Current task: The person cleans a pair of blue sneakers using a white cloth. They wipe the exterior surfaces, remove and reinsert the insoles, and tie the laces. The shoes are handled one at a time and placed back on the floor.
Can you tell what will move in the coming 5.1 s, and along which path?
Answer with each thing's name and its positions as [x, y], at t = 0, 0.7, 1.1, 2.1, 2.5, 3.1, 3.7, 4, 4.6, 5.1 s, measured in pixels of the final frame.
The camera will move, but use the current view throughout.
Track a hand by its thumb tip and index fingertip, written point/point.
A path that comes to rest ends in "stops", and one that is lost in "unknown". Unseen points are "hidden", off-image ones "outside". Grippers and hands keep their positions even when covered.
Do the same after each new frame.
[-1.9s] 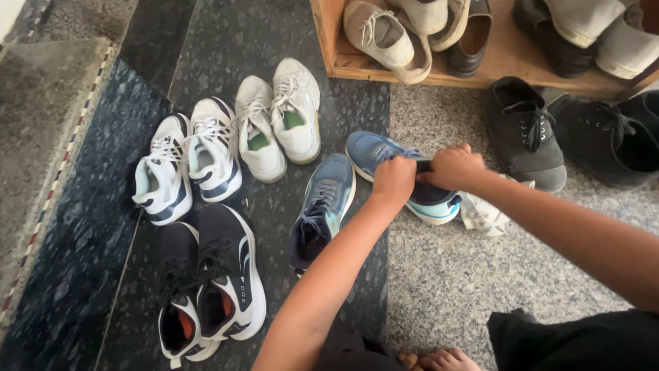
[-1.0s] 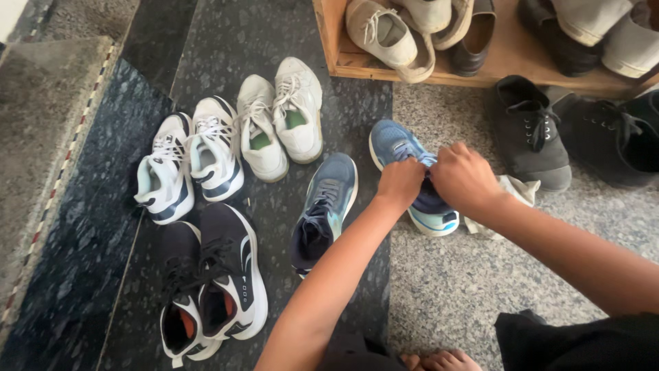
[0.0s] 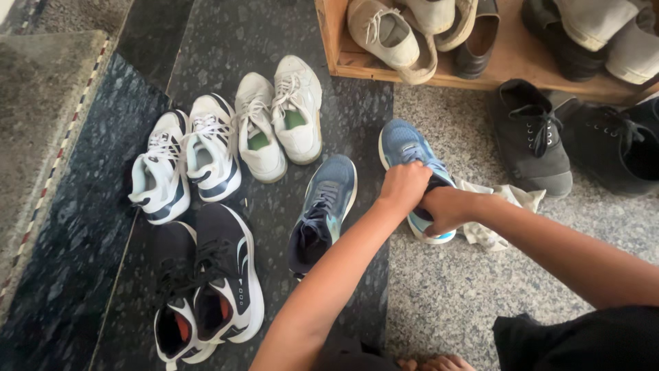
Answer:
blue sneaker: [417, 179] [422, 180] [410, 140] [403, 126] stops
blue sneaker: [322, 213] [322, 213] [326, 220] [345, 212] [390, 221] [390, 220] [390, 219] [390, 219] [398, 223] [398, 224]
left hand: [423, 175]/[423, 178] [419, 179]/[421, 169] [338, 193]/[333, 192] [368, 225]/[360, 223] [400, 236]/[396, 222] [393, 230]/[391, 216] [390, 211]/[386, 206] [383, 216]/[389, 204] [394, 219]/[393, 213] [394, 218]/[395, 212]
right hand: [428, 237]/[419, 214] [432, 217]/[426, 211] [425, 167]/[410, 152] [447, 216]/[449, 190] [417, 234]/[411, 199] [409, 215]/[407, 211] [402, 227]/[407, 214] [406, 218]/[409, 217] [416, 210]/[421, 204] [404, 228]/[412, 221]

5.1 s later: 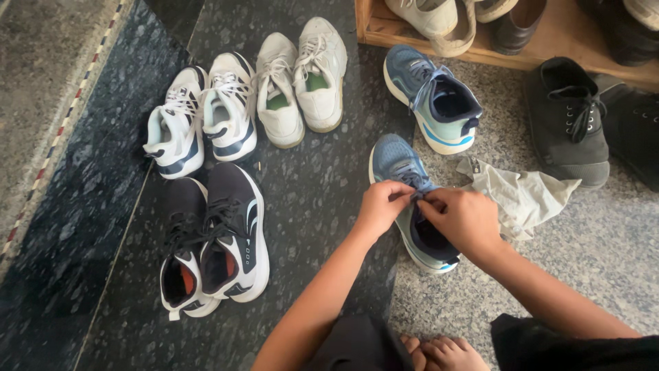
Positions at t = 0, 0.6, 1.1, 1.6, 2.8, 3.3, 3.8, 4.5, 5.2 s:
left hand: [411, 196]/[412, 190] [411, 190]/[407, 189] [408, 189]/[409, 194] [360, 146]/[368, 153] [419, 185]/[419, 172] [412, 181]/[411, 167] [416, 226]/[424, 227] [409, 175]/[413, 170] [427, 200]/[429, 176]
right hand: [420, 205]/[429, 200] [416, 221]/[419, 219] [442, 195]/[434, 191] [431, 196]/[431, 175] [433, 189]/[434, 183] [435, 187]/[435, 182] [439, 184]/[433, 181] [432, 187]/[435, 183] [436, 179]/[429, 179]

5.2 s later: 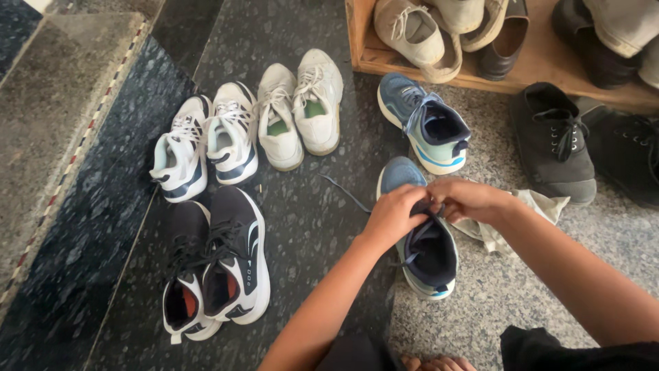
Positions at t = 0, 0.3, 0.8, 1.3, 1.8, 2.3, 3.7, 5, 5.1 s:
left hand: [427, 219]/[428, 196] [418, 213]/[424, 197] [421, 216]/[430, 204] [420, 217]/[428, 206] [418, 213]/[429, 206] [412, 198]/[424, 195] [424, 201]/[439, 205] [385, 210]/[382, 203] [386, 207]/[381, 198]
right hand: [435, 199]/[428, 199] [446, 197]/[441, 187] [451, 203]/[442, 194] [456, 187]/[448, 199] [449, 190]/[448, 195] [465, 190]/[457, 185] [474, 180]/[465, 174] [415, 221]/[416, 208] [413, 226]/[413, 207]

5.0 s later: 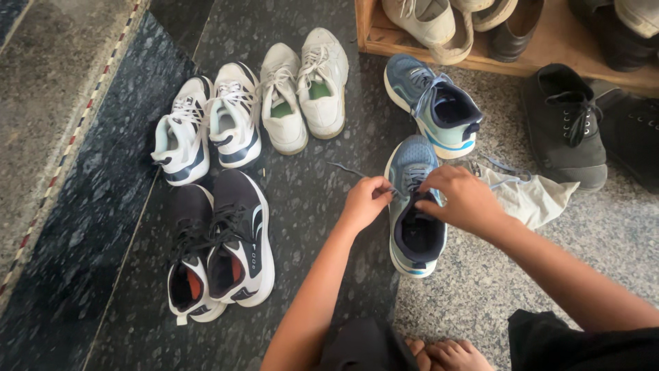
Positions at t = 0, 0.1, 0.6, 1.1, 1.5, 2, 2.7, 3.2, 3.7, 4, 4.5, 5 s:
left hand: [392, 193]/[389, 187] [393, 191]/[388, 182] [402, 194]/[395, 193] [402, 188]/[397, 185] [431, 167]/[431, 176] [471, 146]/[474, 155] [417, 193]/[415, 191] [424, 202]/[427, 196] [431, 196]/[427, 203] [429, 193]/[430, 192] [425, 196]/[423, 195] [424, 194]/[419, 193]
right hand: [423, 205]/[425, 191] [421, 210]/[421, 191] [434, 185]/[430, 177] [443, 184]/[445, 177] [474, 154]/[470, 142] [474, 166]/[472, 156] [433, 213]/[441, 196] [447, 202]/[442, 188] [450, 197]/[438, 189] stops

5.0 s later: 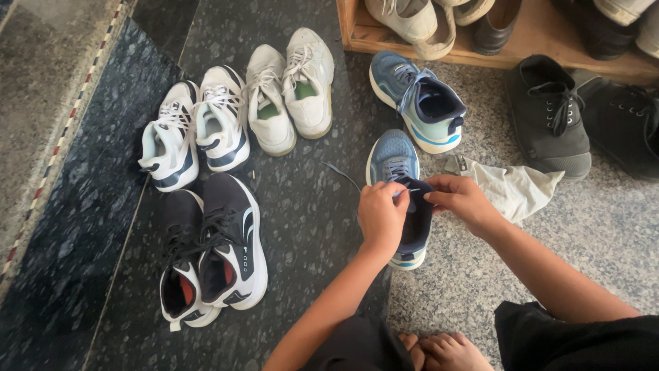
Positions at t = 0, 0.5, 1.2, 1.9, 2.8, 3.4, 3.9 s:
left hand: [407, 192]/[403, 191] [411, 194]/[409, 190] [413, 194]/[412, 195] [414, 197]/[410, 187] [406, 222]/[417, 187] [399, 224]/[405, 181] [410, 204]/[405, 198]
right hand: [429, 196]/[420, 186] [429, 195]/[419, 186] [426, 198]/[418, 187] [428, 191]/[426, 191] [512, 156]/[505, 156] [582, 143]/[578, 137] [420, 203]/[421, 190]

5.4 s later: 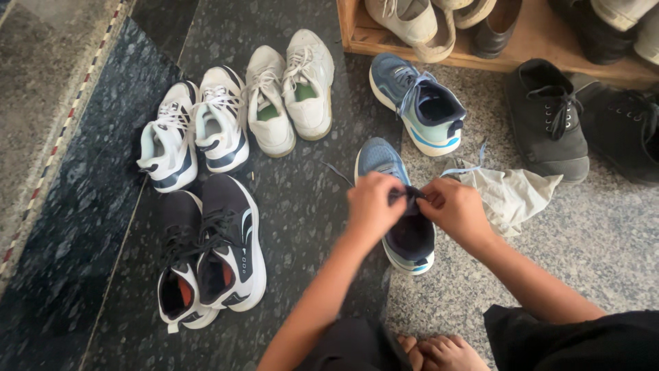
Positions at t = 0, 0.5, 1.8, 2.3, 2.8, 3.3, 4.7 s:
blue sneaker: [396, 205] [396, 204] [392, 203] [389, 200] [394, 201] [418, 192] [404, 191]
left hand: [402, 197]/[397, 189] [413, 211]/[406, 201] [410, 245]/[408, 238] [410, 191]/[400, 197] [394, 212]/[401, 207] [389, 241]/[400, 238] [300, 105]/[301, 98]
right hand: [421, 202]/[425, 194] [422, 200]/[423, 190] [423, 196]/[429, 193] [415, 200]/[420, 193] [422, 193]/[428, 188] [455, 172]/[461, 165] [436, 182]/[439, 169]

